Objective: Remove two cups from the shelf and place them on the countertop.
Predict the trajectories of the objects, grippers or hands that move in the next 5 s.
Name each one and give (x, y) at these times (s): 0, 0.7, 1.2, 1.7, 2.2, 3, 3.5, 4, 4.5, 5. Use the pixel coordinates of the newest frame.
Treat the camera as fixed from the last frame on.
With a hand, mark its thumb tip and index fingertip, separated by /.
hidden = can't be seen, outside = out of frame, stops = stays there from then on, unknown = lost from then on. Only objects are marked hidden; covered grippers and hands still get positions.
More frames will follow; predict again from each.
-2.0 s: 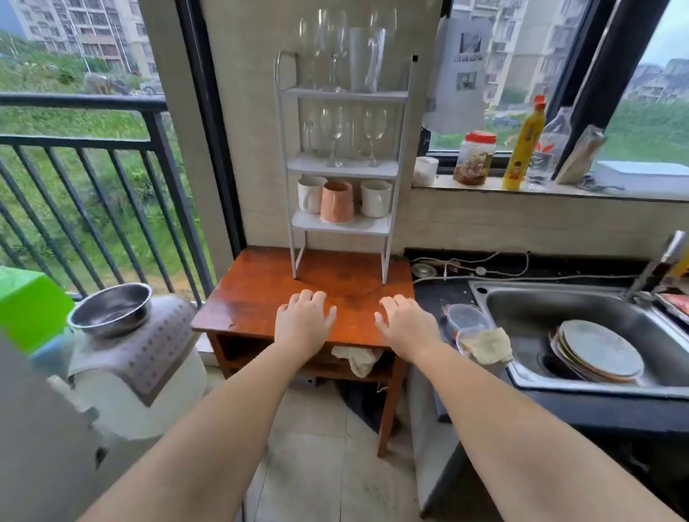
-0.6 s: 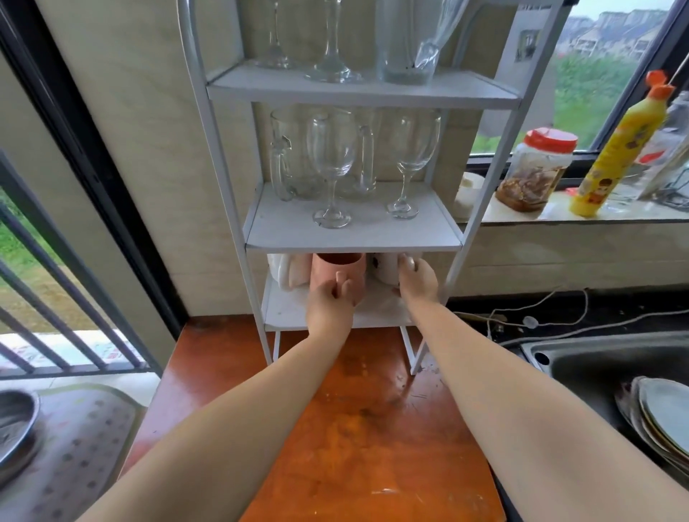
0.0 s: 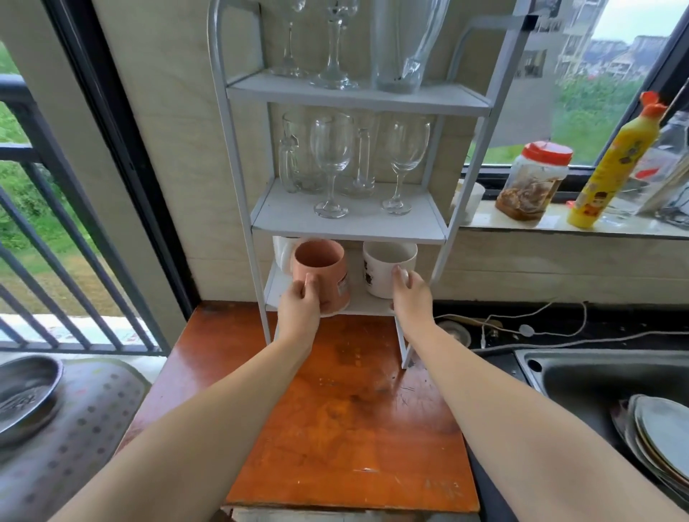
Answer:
pink mug: (320, 276) (325, 326) (598, 484) hidden hidden hidden hidden hidden hidden hidden
white mug with printed design: (389, 268) (415, 322) outside hidden hidden hidden hidden hidden hidden hidden
left hand: (310, 273)/(319, 281) (313, 310)/(326, 325) (536, 425)/(553, 483) outside unknown
right hand: (397, 265)/(389, 281) (428, 315)/(426, 347) outside unknown

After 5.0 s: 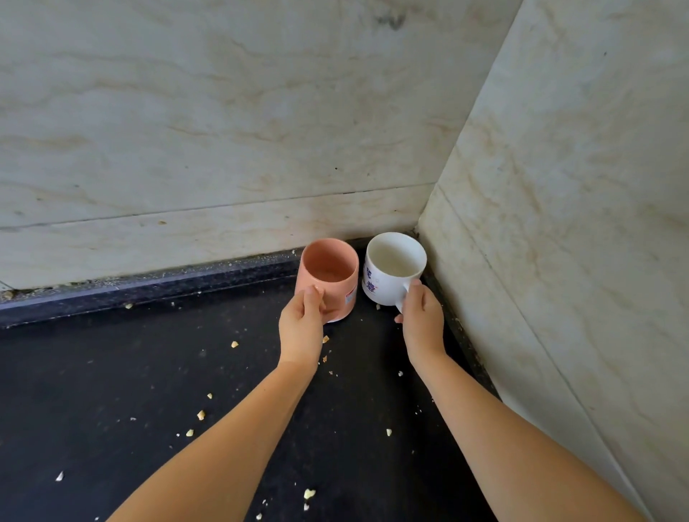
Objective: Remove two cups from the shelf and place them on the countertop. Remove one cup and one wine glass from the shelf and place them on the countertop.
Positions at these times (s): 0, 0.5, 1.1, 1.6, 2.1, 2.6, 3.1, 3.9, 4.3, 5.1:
left hand: (310, 287)/(321, 312) (322, 292)/(329, 308) (305, 272)/(288, 254) (25, 520)/outside unknown
right hand: (416, 282)/(401, 300) (411, 280)/(402, 298) (363, 276)/(368, 236) (123, 437)/(121, 376) unknown

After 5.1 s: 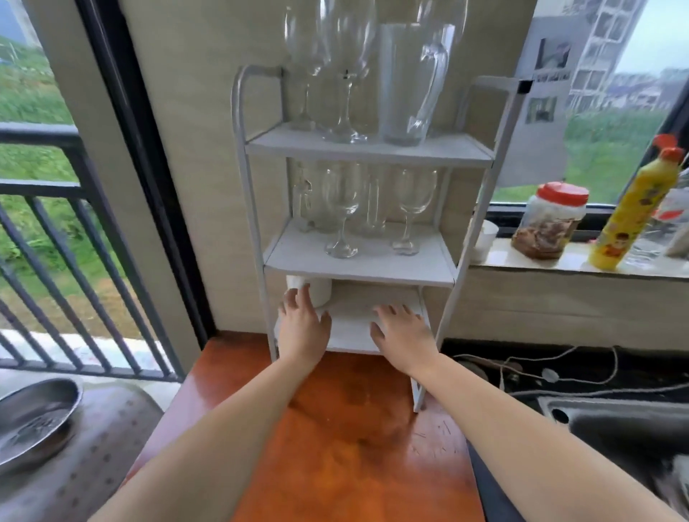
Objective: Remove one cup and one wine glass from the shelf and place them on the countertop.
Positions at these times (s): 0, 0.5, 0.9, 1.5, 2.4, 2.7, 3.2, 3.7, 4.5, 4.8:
plain white mug: (310, 290) (310, 290) (310, 296) (316, 304) (374, 429) outside hidden hidden hidden hidden
small wine glass: (412, 205) (412, 205) (419, 207) (423, 214) (520, 404) outside hidden hidden hidden hidden
left hand: (324, 311)/(306, 285) (309, 284)/(307, 294) (305, 288)/(313, 297) (307, 308)/(319, 318) (359, 430)/(372, 448) outside unknown
right hand: (372, 320)/(374, 306) (414, 226)/(414, 226) (404, 219)/(415, 217) (409, 230)/(404, 244) (500, 425)/(491, 428) outside unknown

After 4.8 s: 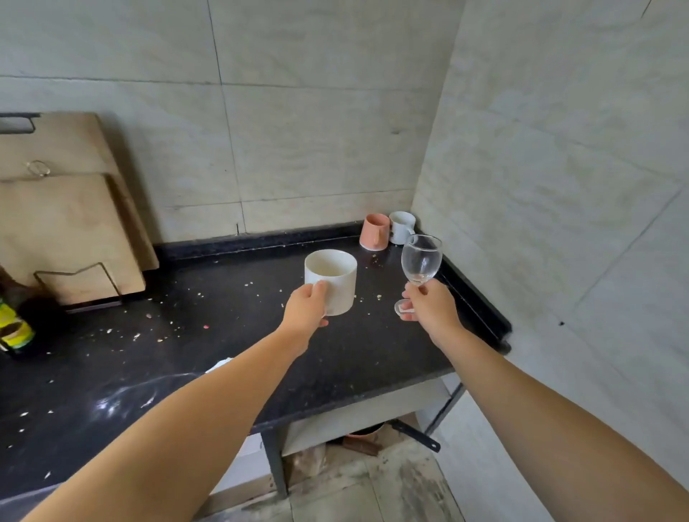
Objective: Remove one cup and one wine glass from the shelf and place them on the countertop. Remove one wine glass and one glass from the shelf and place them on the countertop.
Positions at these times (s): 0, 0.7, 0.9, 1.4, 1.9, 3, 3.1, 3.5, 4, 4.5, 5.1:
plain white mug: (332, 281) (351, 222) (349, 225) (350, 227) (350, 231) (352, 233) (352, 233) (352, 233) hidden hidden hidden
small wine glass: (420, 269) (427, 232) (427, 233) (425, 236) (425, 239) (424, 238) (424, 238) (424, 238) hidden hidden hidden
left hand: (319, 281)/(328, 291) (346, 226)/(349, 229) (344, 228)/(348, 233) (345, 234)/(351, 241) (347, 237)/(351, 246) (358, 222)/(353, 224) (346, 227)/(340, 229) (297, 291)/(288, 293) outside unknown
right hand: (410, 287)/(406, 286) (420, 244)/(416, 247) (419, 244)/(417, 246) (419, 247)/(416, 247) (419, 249)/(415, 250) (388, 229)/(389, 221) (376, 230)/(376, 227) (318, 289)/(310, 280) outside unknown

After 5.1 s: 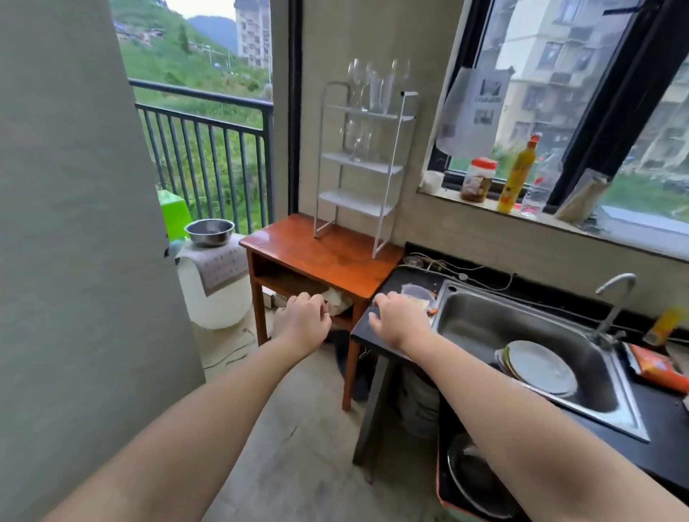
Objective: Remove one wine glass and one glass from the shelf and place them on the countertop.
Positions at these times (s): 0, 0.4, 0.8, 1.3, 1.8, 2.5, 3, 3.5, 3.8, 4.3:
small wine glass: (358, 142) (358, 142) (358, 142) (358, 142) (359, 141) (352, 139) (343, 141) (334, 161) (366, 201) (488, 334)
tall clear glass with handle: hidden hidden (369, 142) (369, 142) (369, 142) (368, 142) (365, 143) (348, 162) (370, 208) (488, 370)
left hand: (326, 308)/(322, 310) (308, 244)/(305, 246) (310, 195)/(309, 198) (337, 155)/(338, 156) (356, 151)/(354, 150) (350, 148)/(352, 154) (342, 153)/(345, 158) (333, 172)/(336, 179) (361, 212)/(361, 218) (471, 349)/(463, 358)
right hand: (370, 309)/(378, 303) (341, 250)/(347, 247) (337, 199)/(342, 199) (360, 151)/(361, 152) (371, 141)/(368, 144) (373, 131)/(369, 141) (371, 133)/(366, 142) (358, 155)/(351, 165) (380, 207)/(368, 215) (508, 385)/(473, 398)

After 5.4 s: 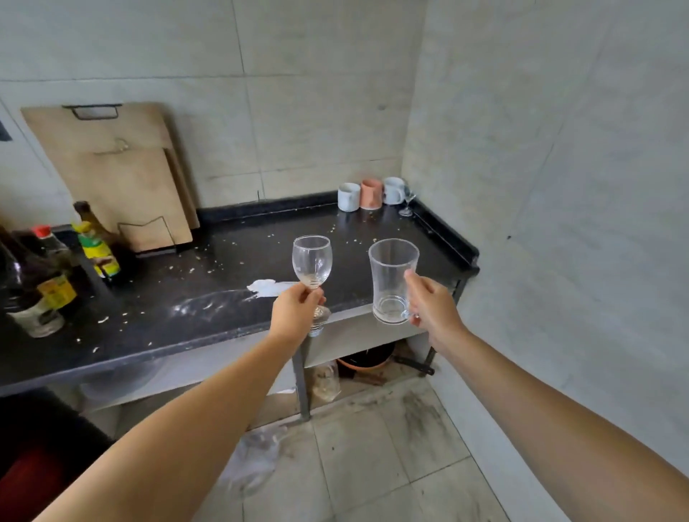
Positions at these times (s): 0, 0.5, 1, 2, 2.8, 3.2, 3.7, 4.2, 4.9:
small wine glass: (312, 271) (366, 198) (381, 188) (391, 193) stops
tall clear glass with handle: (393, 281) (416, 201) (412, 189) (414, 193) (402, 189) (350, 188) (327, 192) (329, 191) (332, 178)
left hand: (317, 291)/(322, 298) (369, 213)/(370, 219) (380, 202)/(382, 202) (391, 205)/(393, 203) (381, 210)/(378, 208) (332, 213)/(333, 217) (323, 235)/(322, 234) (323, 235)/(322, 234) (314, 197)/(310, 202)
right hand: (406, 270)/(412, 301) (423, 195)/(424, 210) (419, 191)/(416, 198) (421, 200)/(425, 205) (408, 195)/(414, 200) (355, 193)/(359, 198) (331, 193)/(334, 202) (332, 194)/(332, 203) (330, 194)/(331, 194)

